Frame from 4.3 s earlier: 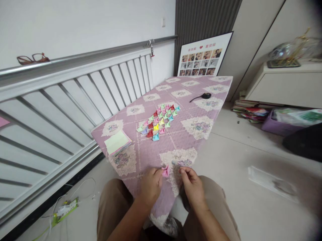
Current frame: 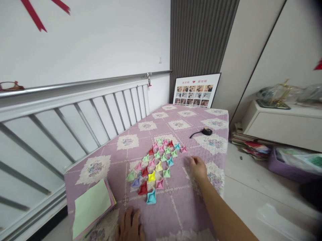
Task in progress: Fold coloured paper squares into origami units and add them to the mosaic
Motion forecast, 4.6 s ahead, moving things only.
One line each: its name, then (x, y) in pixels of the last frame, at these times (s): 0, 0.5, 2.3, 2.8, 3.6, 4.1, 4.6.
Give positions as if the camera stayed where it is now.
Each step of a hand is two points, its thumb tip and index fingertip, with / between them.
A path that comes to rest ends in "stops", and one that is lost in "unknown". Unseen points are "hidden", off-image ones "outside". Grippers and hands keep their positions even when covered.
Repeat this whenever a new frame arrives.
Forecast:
light green paper square: (92, 206) (92, 206) (83, 198) (82, 198) (82, 197) outside outside
left hand: (136, 227)/(138, 211) (137, 229)/(138, 212) (84, 206)/(89, 206) (80, 206)/(82, 210) (80, 212)/(85, 211) outside outside
right hand: (191, 158)/(190, 158) outside/(167, 232) outside outside outside outside outside

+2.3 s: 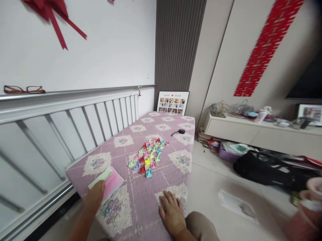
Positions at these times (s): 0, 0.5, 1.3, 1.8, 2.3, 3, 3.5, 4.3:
light green paper square: (101, 178) (100, 177) (103, 174) (145, 204) (146, 208) stops
left hand: (103, 182)/(105, 185) (100, 182)/(101, 186) (104, 183)/(106, 184) (149, 222)/(152, 222) (132, 228)/(135, 212) (135, 219)/(127, 200) (139, 224)/(144, 214) (139, 225)/(143, 213)
right hand: (162, 207)/(160, 198) (162, 207)/(160, 198) (163, 206)/(160, 198) (162, 214)/(155, 205) (161, 213)/(156, 209) (154, 205)/(157, 210) (154, 205)/(158, 211) (143, 231)/(140, 209)

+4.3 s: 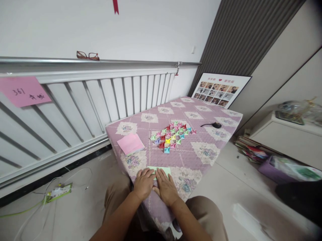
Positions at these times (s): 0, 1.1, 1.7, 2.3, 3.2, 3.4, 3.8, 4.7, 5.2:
light green paper square: (159, 173) (160, 173) (160, 173) (159, 173) (154, 180) (154, 180) stops
left hand: (153, 181)/(157, 175) (153, 180)/(156, 174) (153, 179)/(155, 177) (152, 178)/(153, 177) (144, 188)/(149, 180) (144, 186)/(149, 182) (147, 180)/(147, 183) (148, 179)/(146, 181) (151, 181)/(157, 177)
right hand: (155, 185)/(155, 172) (152, 190)/(154, 177) (154, 188)/(155, 177) (155, 187)/(155, 178) (161, 189)/(157, 184) (160, 188)/(157, 185) (159, 181)/(161, 184) (158, 178)/(162, 184) (158, 178)/(161, 184)

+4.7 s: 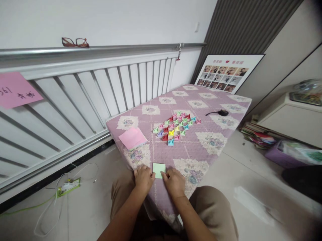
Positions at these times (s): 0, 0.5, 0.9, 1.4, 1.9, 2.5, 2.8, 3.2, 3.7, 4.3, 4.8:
light green paper square: (159, 171) (160, 171) (159, 171) (163, 169) (165, 179) (165, 177) (165, 176) (164, 177) (167, 174) (167, 179) (167, 179)
left hand: (153, 173)/(151, 175) (156, 176)/(162, 171) (154, 176)/(155, 164) (151, 177)/(150, 163) (153, 189)/(159, 182) (152, 184)/(153, 184) (152, 180)/(150, 182) (152, 180)/(149, 182) (162, 194)/(165, 180) (160, 183)/(162, 179) (159, 184)/(163, 179)
right hand: (163, 172)/(167, 177) (163, 172)/(167, 177) (163, 172)/(167, 177) (169, 172)/(170, 176) (167, 190)/(164, 189) (164, 187)/(164, 188) (163, 181)/(167, 185) (164, 181)/(166, 184) (165, 181)/(166, 185) (176, 181)/(173, 179) (175, 182)/(173, 181)

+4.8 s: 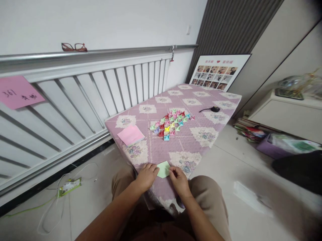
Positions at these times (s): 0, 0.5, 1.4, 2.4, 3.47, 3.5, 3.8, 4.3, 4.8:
left hand: (156, 174)/(159, 170) (157, 172)/(158, 172) (158, 181)/(160, 169) (159, 176)/(164, 170) (156, 166)/(154, 167) (156, 166)/(154, 167) (155, 164)/(156, 164) (167, 184)/(165, 168) (166, 183)/(162, 165)
right hand: (170, 171)/(169, 171) (162, 173)/(161, 175) (167, 167)/(168, 173) (170, 175)/(167, 175) (166, 167)/(169, 171) (166, 167)/(169, 171) (166, 168)/(169, 169) (169, 169)/(171, 167) (170, 167)/(172, 166)

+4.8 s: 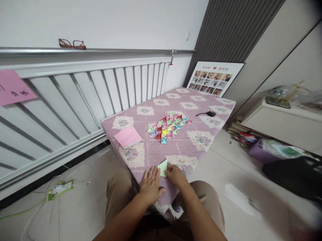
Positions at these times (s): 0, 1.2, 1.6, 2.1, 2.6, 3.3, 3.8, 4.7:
light green paper square: (163, 168) (155, 173) (154, 176) (156, 178) (158, 191) (164, 208) (164, 203) (164, 180)
left hand: (163, 188)/(159, 169) (155, 176)/(155, 179) (154, 178)/(157, 176) (153, 178)/(156, 175) (153, 188)/(156, 173) (158, 197)/(169, 194) (158, 207)/(155, 199) (161, 188)/(161, 171)
right hand: (167, 171)/(168, 170) (159, 180)/(160, 184) (168, 182)/(167, 176) (158, 192)/(156, 185) (164, 196)/(155, 193) (163, 204)/(164, 207) (172, 208)/(166, 210) (169, 183)/(174, 194)

